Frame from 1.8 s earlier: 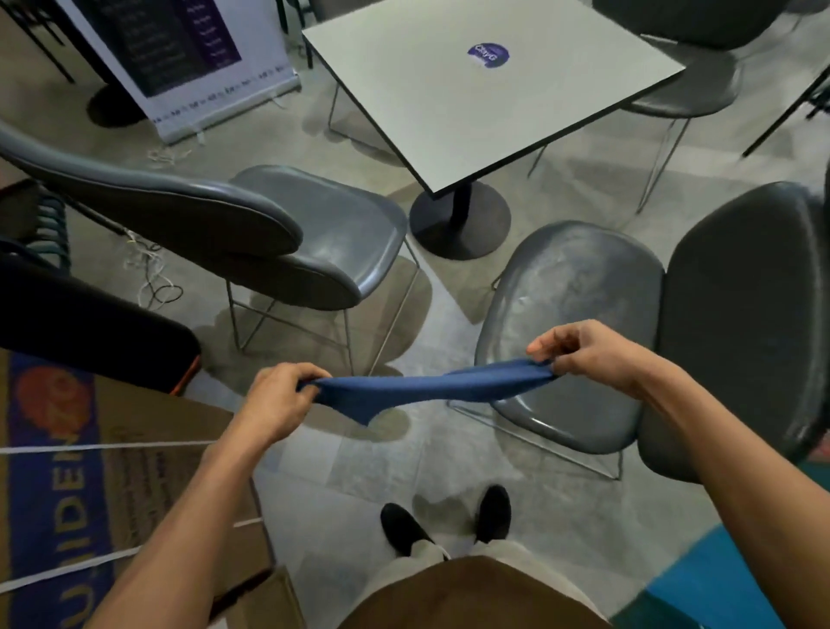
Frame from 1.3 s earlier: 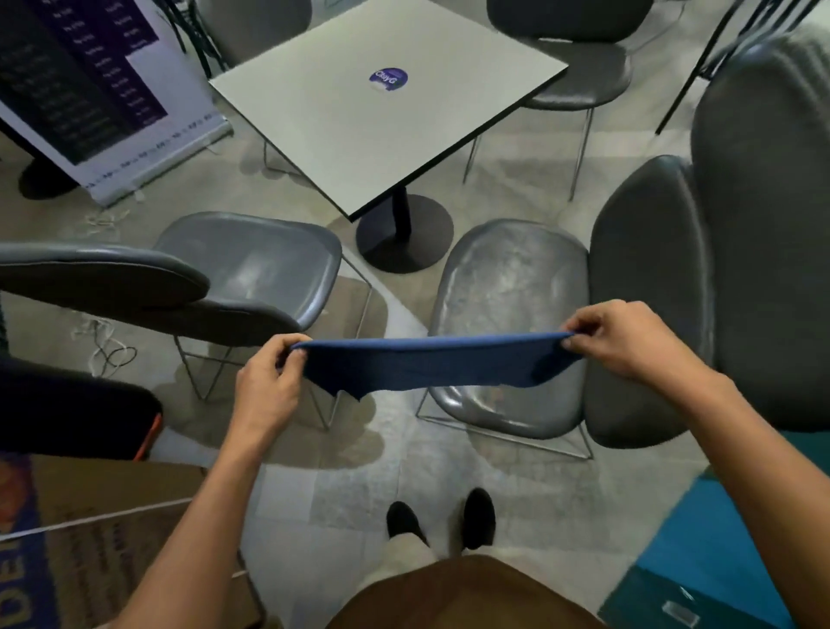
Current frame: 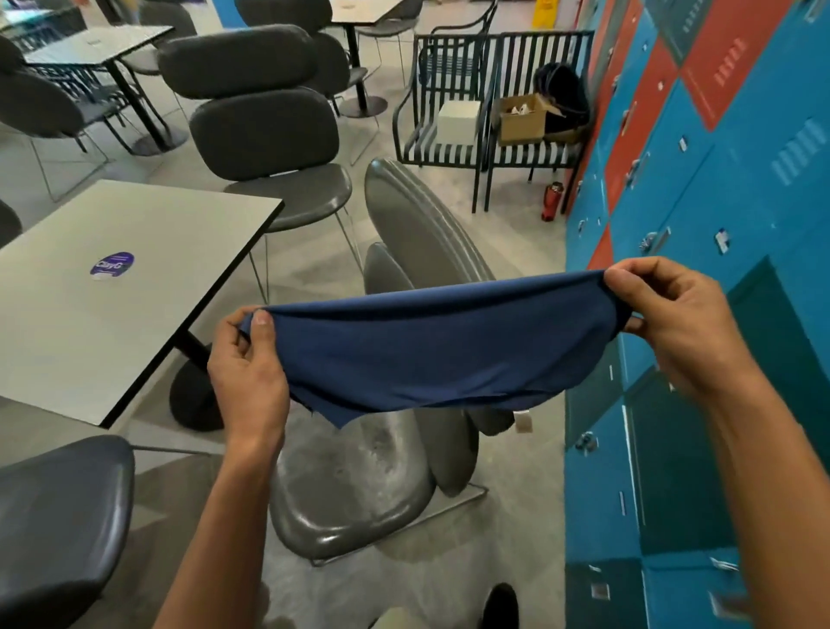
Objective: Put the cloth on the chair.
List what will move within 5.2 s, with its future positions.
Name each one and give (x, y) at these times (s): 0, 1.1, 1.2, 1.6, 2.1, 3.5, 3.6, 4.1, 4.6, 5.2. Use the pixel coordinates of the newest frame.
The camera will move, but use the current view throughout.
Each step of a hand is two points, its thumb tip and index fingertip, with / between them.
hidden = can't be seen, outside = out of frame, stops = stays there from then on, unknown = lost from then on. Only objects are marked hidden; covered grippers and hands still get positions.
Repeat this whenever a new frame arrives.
blue cloth: (434, 348) (467, 205) (469, 211) (477, 181) (470, 125) (414, 49) (405, 46) (368, 31) (335, 16) (278, 22)
left hand: (259, 310)/(264, 308) (331, 168)/(342, 174) (343, 166)/(353, 172) (377, 129)/(378, 139) (395, 80)/(400, 91) (377, 38)/(382, 41) (370, 37)/(374, 40) (340, 22)/(345, 25) (309, 8)/(314, 12) (257, 23)/(260, 24)
right hand: (611, 272)/(607, 276) (542, 182)/(526, 152) (539, 201)/(521, 182) (540, 182)/(538, 176) (524, 119)/(521, 124) (425, 38)/(424, 43) (415, 36)/(414, 39) (376, 23)/(375, 27) (340, 10)/(340, 15) (277, 17)/(278, 21)

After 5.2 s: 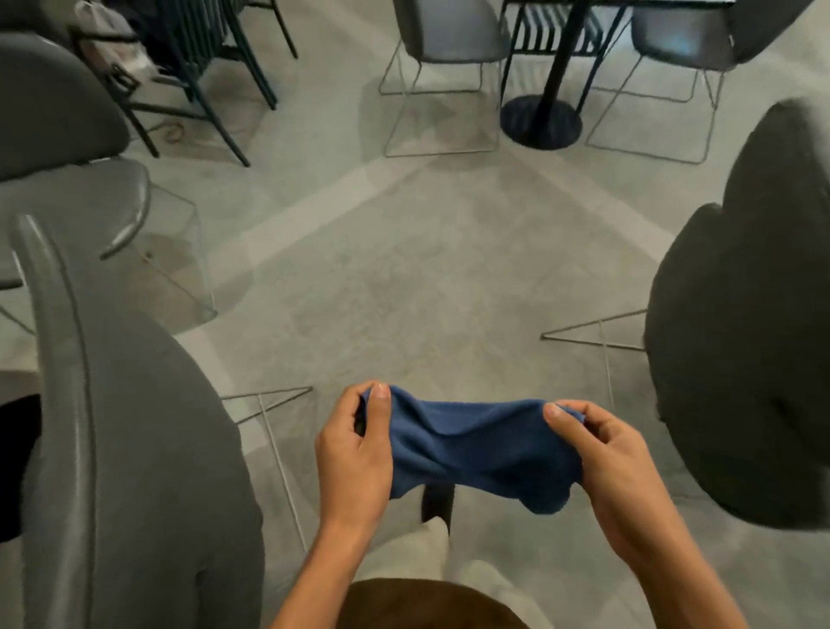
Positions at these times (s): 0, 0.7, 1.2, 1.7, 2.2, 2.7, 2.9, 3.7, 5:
blue cloth: (480, 447) (432, 141) (330, 70) outside outside outside outside outside outside
left hand: (379, 382)/(395, 390) (355, 121)/(368, 119) (259, 64)/(270, 63) outside outside outside outside outside outside
right hand: (547, 406)/(538, 412) (454, 112)/(452, 123) (337, 35)/(338, 48) outside outside outside outside outside outside

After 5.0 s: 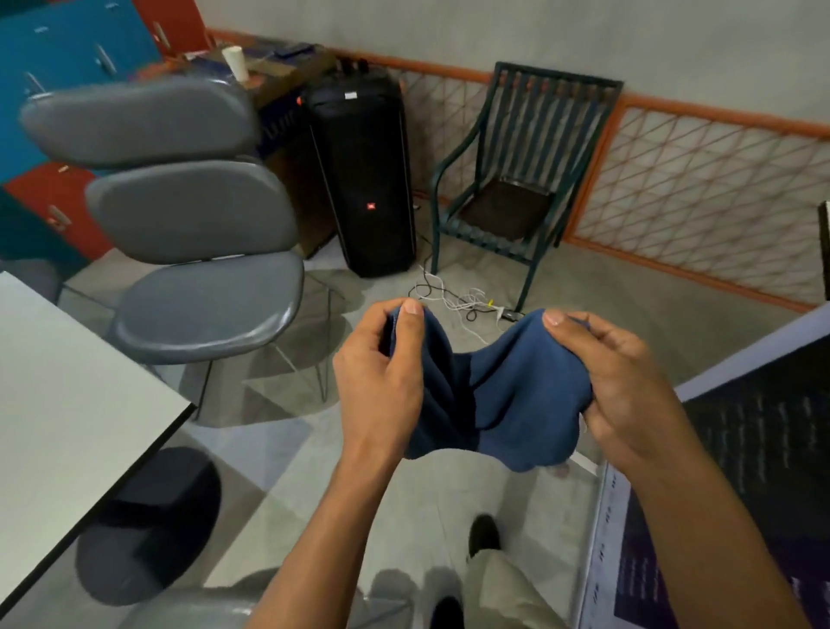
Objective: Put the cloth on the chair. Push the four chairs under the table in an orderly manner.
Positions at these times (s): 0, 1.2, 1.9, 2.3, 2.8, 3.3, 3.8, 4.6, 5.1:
blue cloth: (493, 396) (468, 150) (492, 143) (499, 171) (499, 209) (501, 216) (488, 213) stops
left hand: (409, 304)/(427, 315) (397, 112)/(402, 120) (445, 108)/(445, 118) (470, 142)/(470, 149) (481, 181)/(479, 189) (482, 193)/(478, 193) (479, 169)/(477, 168) (451, 87)/(447, 80) (372, 36)/(363, 25)
right hand: (548, 314)/(537, 320) (531, 127)/(526, 132) (544, 128)/(540, 135) (538, 159)/(535, 161) (529, 200)/(528, 200) (527, 214)/(541, 215) (502, 185)/(514, 185) (470, 91)/(475, 84) (389, 38)/(385, 26)

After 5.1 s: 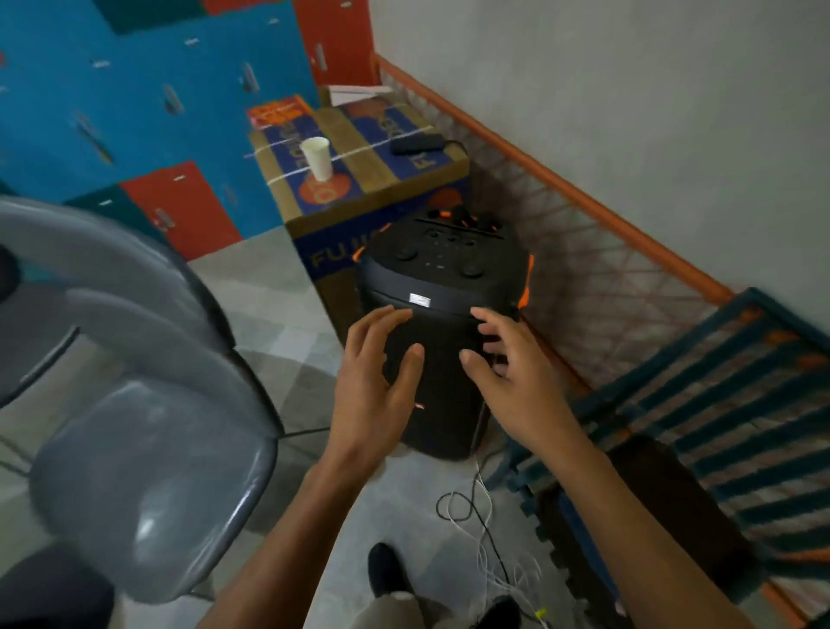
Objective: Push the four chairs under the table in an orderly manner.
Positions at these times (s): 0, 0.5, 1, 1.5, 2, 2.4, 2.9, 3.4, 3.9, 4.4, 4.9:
gray padded high-back chair: (156, 409) (156, 409) (156, 409) (156, 409) (158, 382) (156, 382) (137, 422) (87, 512) (84, 540) (74, 506) (69, 486)
left hand: (417, 346)/(410, 309) (194, 311)/(174, 284) (158, 282)/(127, 269) (188, 237)/(132, 240) (185, 262)/(131, 253) (191, 276)/(138, 263) (152, 379)/(91, 350) (53, 525)/outside outside (0, 493)/outside (8, 462)/outside
right hand: (464, 351)/(473, 308) (234, 287)/(229, 249) (145, 233)/(138, 222) (173, 228)/(118, 231) (164, 258)/(116, 261) (161, 262)/(115, 268) (139, 351)/(87, 355) (71, 477)/(5, 475) (22, 511)/outside (28, 394)/outside (29, 378)/(8, 379)

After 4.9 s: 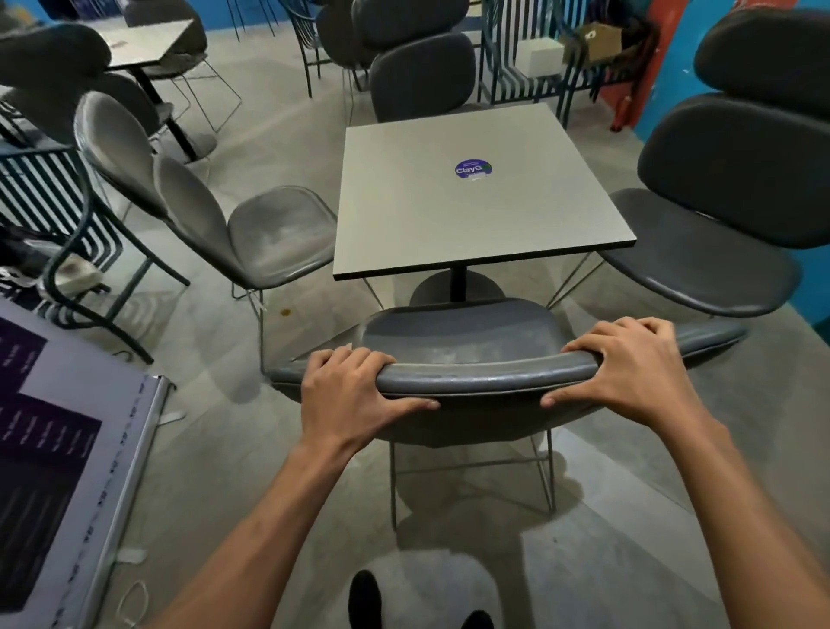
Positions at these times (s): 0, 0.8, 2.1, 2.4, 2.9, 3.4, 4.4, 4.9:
gray padded high-back chair: (473, 379) (486, 357) (490, 361) (494, 355) (499, 353) (475, 371) stops
left hand: (435, 396)/(387, 369) (470, 355)/(417, 337) (450, 368)/(414, 339) (456, 358)/(416, 332) (474, 357)/(435, 331) (349, 360)/(339, 317) (90, 288)/(75, 260) (86, 220)/(76, 200)
right hand: (539, 390)/(563, 351) (567, 347)/(587, 313) (564, 367)/(592, 333) (567, 355)/(599, 325) (581, 350)/(604, 318) (394, 347)/(410, 300) (122, 276)/(138, 240) (113, 208)/(131, 187)

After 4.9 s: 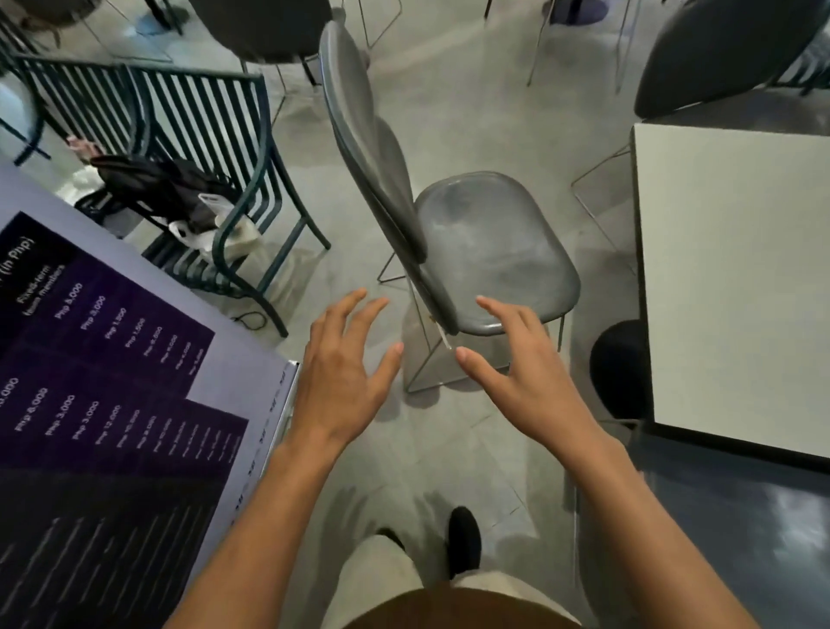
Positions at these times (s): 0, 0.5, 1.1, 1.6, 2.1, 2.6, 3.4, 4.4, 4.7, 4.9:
gray padded high-back chair: (434, 240) (434, 240) (434, 240) (430, 234) (423, 244) (436, 242) (469, 241) (521, 262) (531, 262) (532, 260)
left hand: (398, 343)/(383, 296) (320, 179)/(317, 146) (324, 71)/(332, 66) (343, 34)/(355, 53) (345, 46)/(345, 61) (350, 44)/(344, 60) (393, 46)/(379, 53) (486, 36)/(464, 41) (496, 38)/(472, 43) (493, 40)/(470, 43)
right hand: (461, 348)/(479, 294) (351, 177)/(388, 147) (325, 103)/(360, 91) (313, 85)/(357, 77) (317, 73)/(358, 87) (320, 93)/(363, 118) (357, 84)/(377, 112) (436, 78)/(467, 122) (446, 79)/(477, 125) (445, 83)/(477, 124)

